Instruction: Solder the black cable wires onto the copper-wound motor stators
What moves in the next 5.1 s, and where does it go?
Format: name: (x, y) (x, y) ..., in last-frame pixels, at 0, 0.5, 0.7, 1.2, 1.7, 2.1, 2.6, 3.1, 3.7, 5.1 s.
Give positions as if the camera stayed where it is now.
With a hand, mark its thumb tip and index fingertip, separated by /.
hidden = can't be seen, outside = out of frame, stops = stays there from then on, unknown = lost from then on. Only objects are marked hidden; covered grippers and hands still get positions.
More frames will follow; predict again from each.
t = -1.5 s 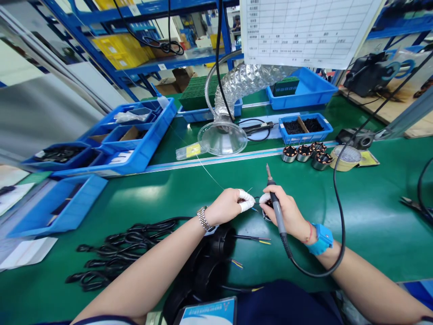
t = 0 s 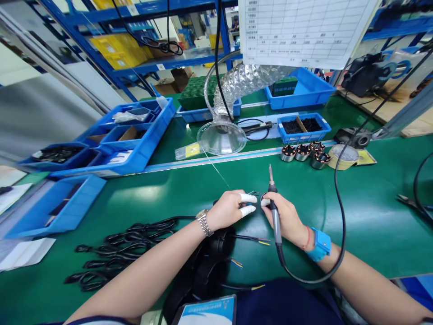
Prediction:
grey soldering iron: (275, 209) (273, 206) (273, 206) (271, 206) (285, 217) (274, 198) (252, 162) (290, 153) (280, 208) (276, 207)
black power cable with round cap: (184, 218) (184, 217) (185, 217) (185, 218) (189, 221) (186, 208) (185, 167) (178, 168) stops
copper-wound motor stator: hidden hidden hidden hidden (267, 203) (265, 194) (246, 158) stops
copper-wound motor stator: (288, 153) (288, 153) (288, 153) (288, 153) (288, 153) (288, 153) (288, 153) (286, 154) (267, 207) (266, 203)
thin silver solder wire: (218, 173) (218, 174) (218, 174) (218, 174) (122, 178) hidden hidden hidden (232, 174) (232, 176)
left hand: (253, 208)/(257, 204) (252, 206)/(257, 205) (253, 206)/(258, 205) (253, 208)/(259, 207) (156, 218)/(162, 209) (140, 214)/(138, 213) (149, 181)/(145, 177) unknown
right hand: (266, 208)/(262, 200) (262, 207)/(261, 194) (262, 207)/(261, 194) (262, 207)/(260, 195) (276, 215)/(271, 203) (267, 200)/(260, 190) (252, 163)/(247, 153) (287, 158)/(284, 147) (271, 217)/(268, 201) (269, 214)/(266, 199)

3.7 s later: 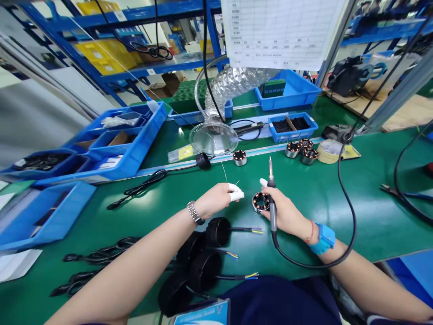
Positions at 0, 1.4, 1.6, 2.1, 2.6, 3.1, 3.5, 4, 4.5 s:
grey soldering iron: (273, 202) (269, 201) (270, 202) (270, 201) (277, 193) (273, 216) (277, 215) (278, 212) (275, 210)
copper-wound motor stator: (260, 202) (259, 199) (261, 199) (260, 198) (263, 195) (254, 196) stops
thin silver solder wire: (225, 172) (225, 173) (225, 177) (222, 175) (205, 181) (190, 186) (190, 183) (198, 183) (202, 184)
left hand: (246, 195)/(241, 202) (253, 192)/(248, 196) (259, 199)/(247, 206) (253, 201)/(250, 205) (217, 195)/(216, 192) (237, 219)/(240, 217) (225, 205)/(235, 187) (240, 211)/(245, 205) (250, 212)/(253, 211)
right hand: (264, 212)/(260, 196) (263, 208)/(259, 194) (262, 208)/(259, 194) (261, 207)/(259, 193) (263, 203)/(269, 184) (260, 215)/(258, 208) (259, 213)/(263, 200) (258, 211)/(264, 198) (254, 209)/(262, 196)

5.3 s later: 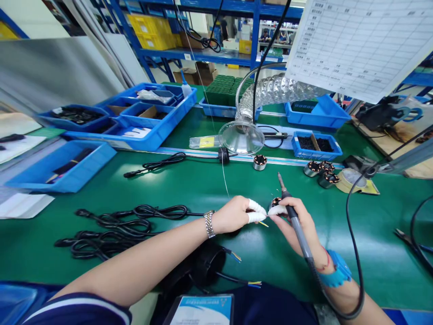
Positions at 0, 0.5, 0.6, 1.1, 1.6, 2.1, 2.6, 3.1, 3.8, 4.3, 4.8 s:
grey soldering iron: (294, 219) (290, 221) (291, 221) (285, 220) (293, 214) (324, 217) (321, 212) (318, 211) (319, 211) (321, 211) (323, 211)
copper-wound motor stator: (276, 204) hidden hidden hidden (277, 211) (273, 220) stops
left hand: (266, 219)/(265, 221) (266, 218)/(263, 223) (265, 218)/(263, 222) (263, 213)/(262, 217) (261, 198)/(258, 203) (266, 202)/(262, 207) stops
right hand: (273, 217)/(278, 206) (273, 217)/(271, 209) (272, 217)/(272, 208) (269, 213)/(270, 204) (279, 220)/(280, 205) (304, 211)/(299, 200) (305, 205)/(299, 204) (302, 206)/(296, 203) (302, 206)/(296, 204) (304, 205)/(299, 203) (307, 205)/(302, 202)

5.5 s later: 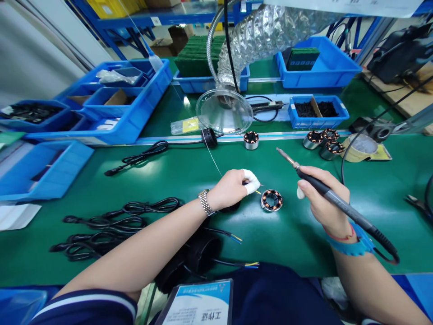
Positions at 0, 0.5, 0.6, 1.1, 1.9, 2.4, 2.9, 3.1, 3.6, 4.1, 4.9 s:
grey soldering iron: (321, 188) (303, 199) (291, 199) (291, 197) (291, 194) (289, 195) (292, 192) (281, 199) (287, 197) (321, 210) (321, 210)
black power cable with round cap: (180, 202) (180, 203) (179, 203) (170, 202) (178, 207) (173, 205) (172, 203) (173, 204) (171, 203) (175, 203) (178, 203)
thin silver solder wire: (214, 162) (214, 161) (213, 162) (212, 159) (210, 161) (216, 161) (216, 157) (215, 158) (218, 157) (224, 158) (227, 157)
left hand: (259, 186)/(256, 191) (259, 186)/(257, 190) (260, 186)/(258, 190) (243, 187)/(248, 187) (256, 192)/(259, 194) (259, 194)/(259, 197) (256, 189)/(254, 192) (255, 187)/(253, 190) (255, 191)/(251, 194) stops
right hand: (300, 182)/(299, 171) (278, 193)/(281, 184) (269, 199)/(270, 187) (267, 193)/(271, 180) (263, 191)/(272, 175) (268, 194)/(271, 178) (267, 191)/(272, 175) (264, 197)/(264, 182) (268, 195)/(270, 180) (307, 207)/(300, 200) (300, 205)/(292, 199)

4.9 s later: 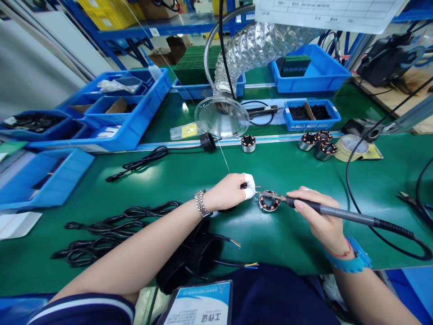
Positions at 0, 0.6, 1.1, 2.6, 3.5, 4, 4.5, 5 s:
grey soldering iron: (315, 207) (314, 206) (319, 204) (276, 205) (285, 203) (283, 204) (278, 205) (297, 213)
thin silver solder wire: (225, 160) (225, 159) (225, 159) (213, 166) (238, 164) (224, 167) (215, 165) (221, 163)
left hand: (251, 193)/(250, 196) (251, 193)/(250, 196) (251, 193)/(250, 196) (258, 194)/(254, 199) (256, 199)/(256, 200) (258, 202)/(258, 205) (257, 195)/(256, 198) (256, 198)/(254, 203)
right hand: (295, 203)/(288, 198) (295, 202)/(288, 197) (299, 199)/(292, 195) (265, 203)/(257, 196) (262, 202)/(271, 184) (264, 204)/(270, 188) (268, 202)/(262, 193) (279, 206)/(277, 194)

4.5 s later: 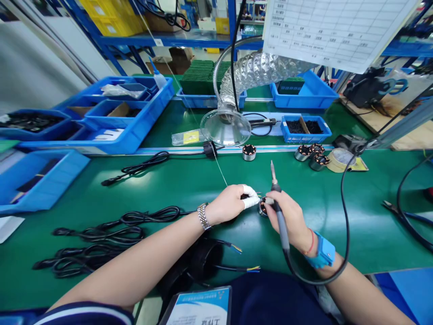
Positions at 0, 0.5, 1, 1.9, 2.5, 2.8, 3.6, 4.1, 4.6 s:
grey soldering iron: (279, 210) (298, 218) (316, 232) (316, 228) (316, 228) (316, 227) (355, 215) (362, 186) (278, 217)
right hand: (269, 208)/(264, 199) (280, 211)/(279, 200) (299, 226)/(291, 216) (297, 224)/(289, 213) (296, 223)/(290, 212) (297, 223)/(291, 212) (338, 208)/(334, 199) (345, 176)/(346, 168) (270, 217)/(264, 209)

